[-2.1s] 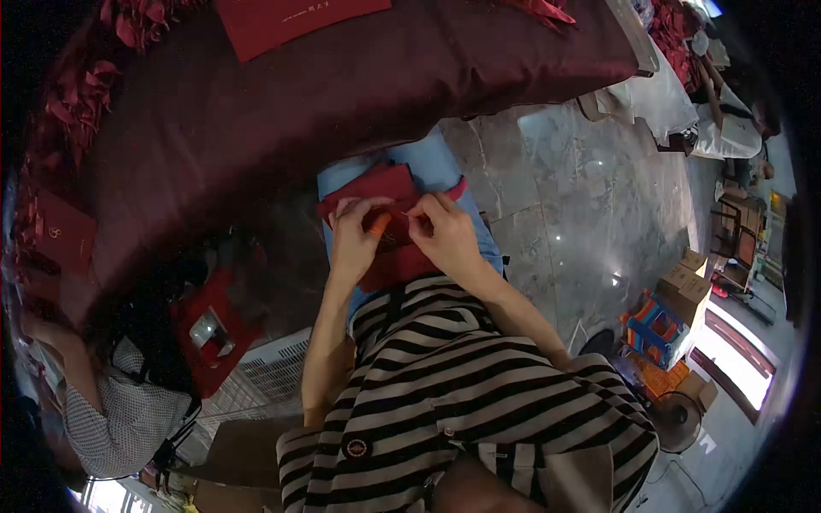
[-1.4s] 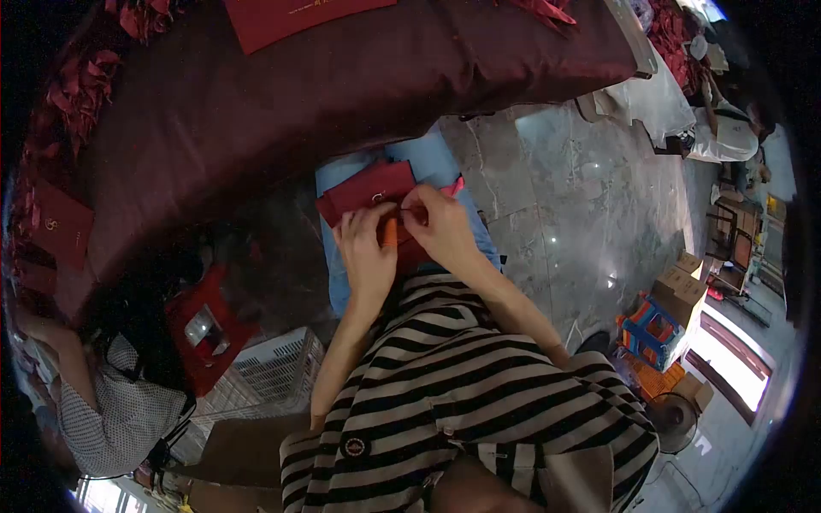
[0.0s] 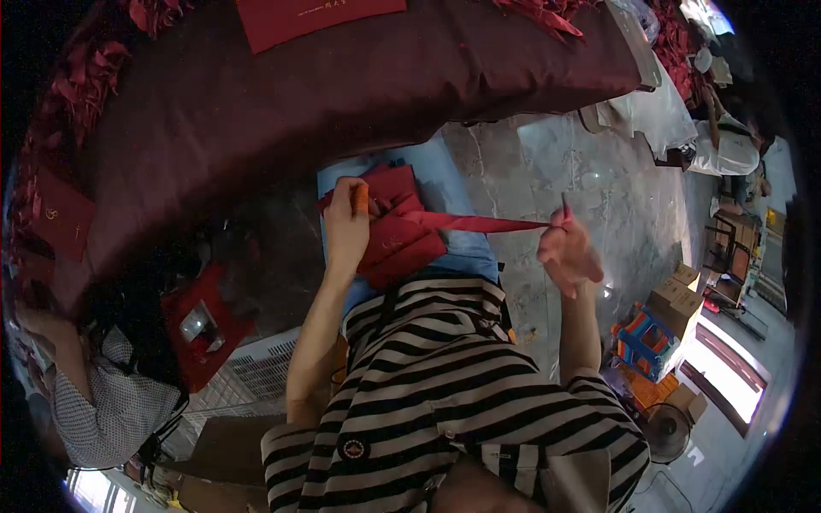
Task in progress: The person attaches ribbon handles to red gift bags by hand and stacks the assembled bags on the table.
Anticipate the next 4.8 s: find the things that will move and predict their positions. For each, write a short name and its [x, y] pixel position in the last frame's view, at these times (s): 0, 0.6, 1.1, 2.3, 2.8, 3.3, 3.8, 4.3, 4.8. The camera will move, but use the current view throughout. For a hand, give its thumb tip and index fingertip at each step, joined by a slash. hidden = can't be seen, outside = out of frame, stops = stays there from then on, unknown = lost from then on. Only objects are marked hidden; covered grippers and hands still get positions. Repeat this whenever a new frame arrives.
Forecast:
red gift bag with gold logo: [398, 244] [404, 246] [378, 251] [379, 259] [401, 252] [409, 261] [422, 255] [410, 275] [423, 267]
red satin ribbon: [481, 223] [480, 236] [414, 216] [410, 208] [413, 256] [428, 263] [443, 261] [446, 198] [383, 208]
left hand: [365, 189]/[364, 186] [373, 244]/[383, 217] [357, 248]/[352, 228] [365, 254]/[365, 232] [384, 253]/[379, 235] [399, 260]/[396, 248] [417, 260]/[418, 239] [397, 284]/[404, 243] [423, 250]/[410, 202]
right hand: [597, 260]/[555, 215] [547, 201]/[533, 198] [381, 248]/[387, 246] [378, 246]/[389, 239] [393, 189]/[405, 169] [405, 247]/[399, 241] [435, 239]/[429, 231] [548, 113]/[530, 103] [620, 23]/[622, 9]

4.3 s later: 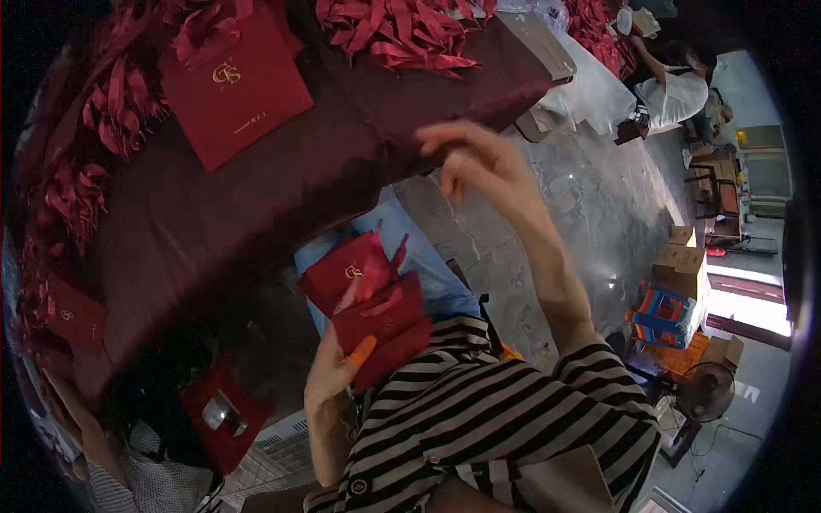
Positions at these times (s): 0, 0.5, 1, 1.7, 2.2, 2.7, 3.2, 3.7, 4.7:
red gift bag with gold logo: [385, 328] [399, 319] [378, 320] [374, 330] [371, 316] [375, 313] [371, 317] [375, 303] [358, 316]
red satin ribbon: [399, 254] [351, 276] [348, 276] [345, 275] [337, 275] [347, 282] [359, 281] [351, 265] [350, 267]
red satin ribbon: hidden [485, 26] [461, 170] [418, 259] [419, 256] [413, 252] [409, 257] [427, 261] [387, 274]
left hand: [376, 339]/[372, 303] [396, 303]/[373, 265] [356, 304]/[350, 288] [359, 303]/[360, 283] [353, 298]/[355, 280] [366, 308]/[366, 289] [338, 284]/[338, 277] [350, 290]/[322, 269] [341, 314]/[335, 293]
right hand: [446, 155]/[429, 153] [501, 34]/[497, 20] [453, 237]/[446, 230] [382, 296]/[385, 291] [375, 289]/[374, 285] [389, 293]/[382, 278] [398, 313]/[388, 283] [501, 253]/[470, 236] [360, 304]/[362, 298]

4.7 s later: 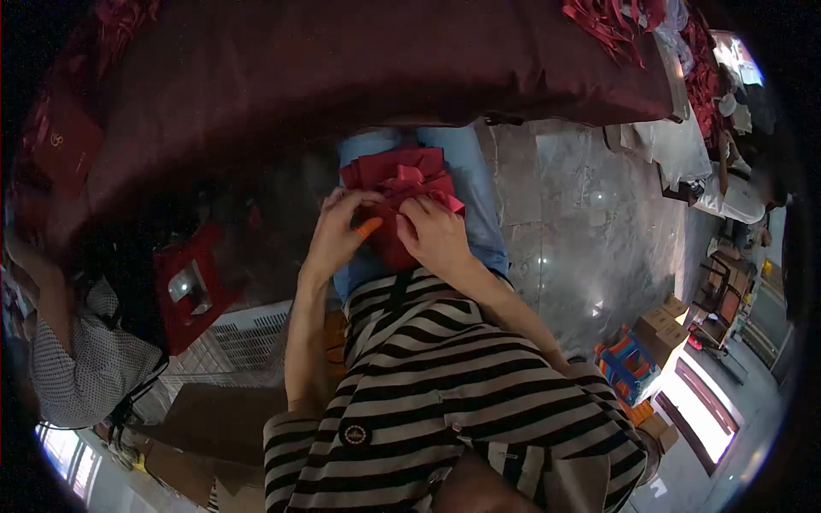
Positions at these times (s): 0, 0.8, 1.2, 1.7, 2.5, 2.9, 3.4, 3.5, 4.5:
red gift bag with gold logo: [395, 231] [393, 236] [398, 238] [421, 236] [424, 235] [451, 245] [403, 41] outside outside
red gift bag with gold logo: [390, 167] [390, 167] [390, 167] [390, 167] [390, 167] [390, 167] [390, 167] [390, 167] [423, 193]
red satin ribbon: [408, 176] [411, 175] [411, 176] hidden hidden [469, 197] hidden hidden hidden
red satin ribbon: [445, 200] [444, 194] [447, 194] [447, 236] [482, 252] [520, 187] outside hidden hidden
red satin ribbon: hidden hidden hidden hidden hidden hidden [607, 41] [604, 38] [637, 269]
left hand: [376, 222]/[380, 197] [382, 226]/[385, 201] [379, 228]/[385, 207] [405, 231]/[399, 213] [430, 236]/[401, 189] [410, 255]/[423, 228] [389, 83]/outside outside [430, 180]/[423, 143]
right hand: [402, 219]/[407, 214] [397, 221]/[403, 214] [395, 223]/[404, 216] [398, 181]/[398, 165] [453, 236]/[447, 227] [555, 159]/[547, 159] [636, 71]/[636, 56] [620, 62]/[626, 58] [740, 256]/[727, 256]

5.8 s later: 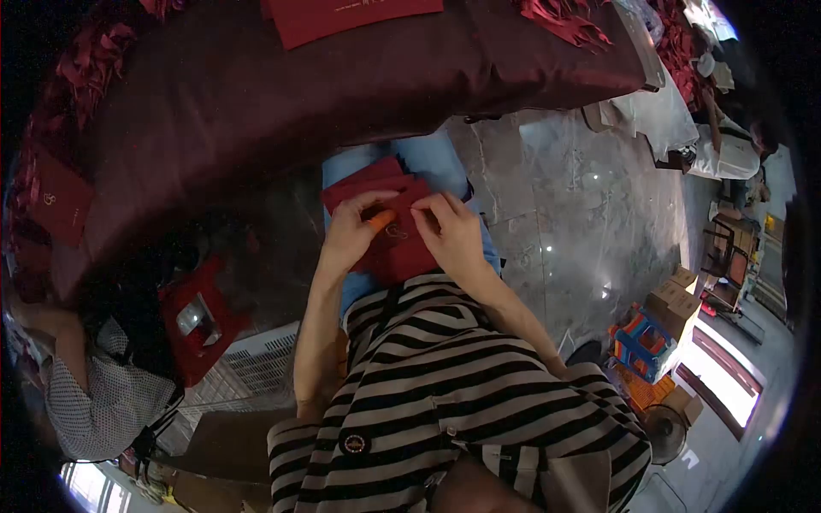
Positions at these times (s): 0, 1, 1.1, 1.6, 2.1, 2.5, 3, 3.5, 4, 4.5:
red gift bag with gold logo: [398, 244] [415, 235] [420, 234] [400, 253] [400, 235] [398, 235] [404, 235] [379, 243] stops
red satin ribbon: [464, 196] [443, 210] [447, 210] [469, 196] [466, 251] [501, 218] [503, 215] [417, 206] [417, 202] [415, 193]
left hand: [389, 215]/[393, 196] [398, 219]/[405, 197] [404, 227]/[413, 204] [407, 233]/[410, 224] [368, 200]/[371, 185] [364, 185]/[364, 175] [372, 241]/[381, 212] [363, 240]/[361, 213] [367, 243]/[365, 218] [366, 243]/[368, 220]
right hand: [418, 214]/[422, 208] [421, 205]/[427, 193] [420, 210]/[428, 191] [415, 245]/[428, 228] [507, 295]/[467, 256] [605, 251]/[575, 226] [582, 207]/[571, 187] [388, 238]/[390, 228] [385, 235]/[388, 230] [376, 237]/[387, 221]

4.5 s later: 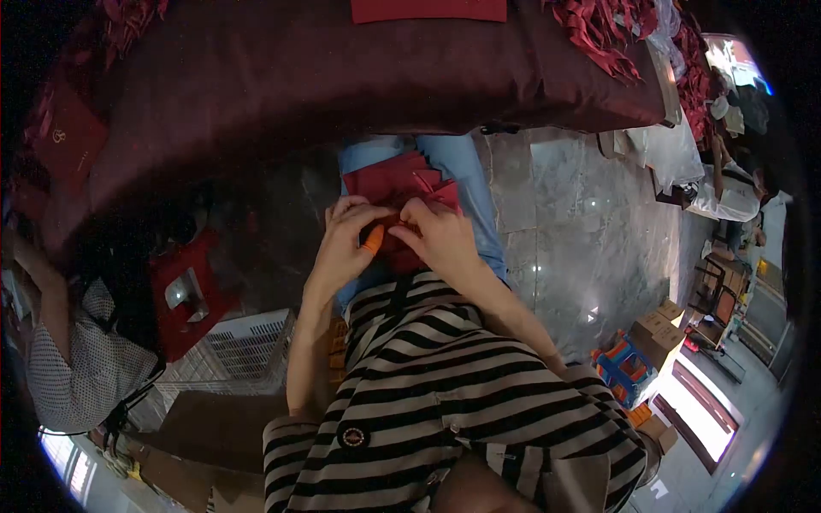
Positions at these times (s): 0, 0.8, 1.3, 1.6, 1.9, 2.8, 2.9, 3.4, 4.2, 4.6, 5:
red gift bag with gold logo: [400, 240] [439, 242] [445, 243] [457, 250] [413, 231] [443, 246] [440, 247] [422, 249] [416, 250] [427, 251] [415, 261]
red satin ribbon: [440, 190] [451, 252] [465, 241] [507, 193] [419, 172] [419, 172] [419, 172] [419, 172] [418, 177] [424, 177] [416, 183]
red satin ribbon: hidden hidden hidden hidden hidden [639, 63] [643, 62] [599, 227] [497, 218] [497, 209] [502, 219]
left hand: [383, 233]/[388, 210] [412, 243]/[424, 231] [444, 258]/[428, 207] [424, 269]/[424, 243] [399, 261]/[401, 201] [450, 224]/[470, 199] [460, 226]/[468, 195] [418, 225]/[441, 186] [414, 219]/[421, 195] [418, 220]/[425, 194] [408, 230]/[411, 219]
right hand: [395, 228]/[408, 214] [435, 220]/[436, 211] [463, 221]/[462, 217] [532, 162]/[521, 165] [598, 106]/[594, 94] [718, 63]/[725, 60] unknown

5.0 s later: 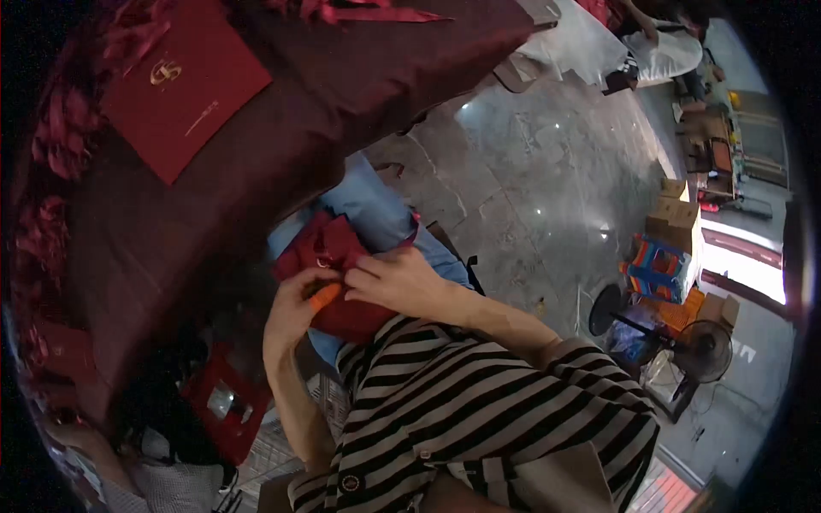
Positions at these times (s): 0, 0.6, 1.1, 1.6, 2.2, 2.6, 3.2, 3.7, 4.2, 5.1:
red gift bag with gold logo: [354, 312] [353, 290] [362, 287] [364, 286] [351, 302] [352, 306] [353, 298] [362, 285] [357, 289] [139, 152]
red satin ribbon: [412, 233] [384, 273] [407, 232] [391, 253] [360, 244] [354, 244] [358, 281] [379, 269] [402, 267] [57, 95]
left hand: [336, 288]/[336, 275] [293, 260]/[297, 254] [324, 268]/[318, 249] [328, 288]/[321, 256] [334, 295]/[325, 271] [336, 296]/[326, 269] [338, 298]/[330, 276] [347, 282]/[339, 271] [368, 293]/[311, 264] [94, 223]/[31, 206]
right hand: [353, 299]/[358, 280] [420, 307]/[379, 283] [525, 230]/[461, 193] [447, 224]/[442, 224] [344, 282]/[346, 277] [343, 281]/[345, 274] [334, 264]/[338, 248] [342, 254]/[340, 248] [363, 277]/[366, 274] [443, 23]/[440, 9]

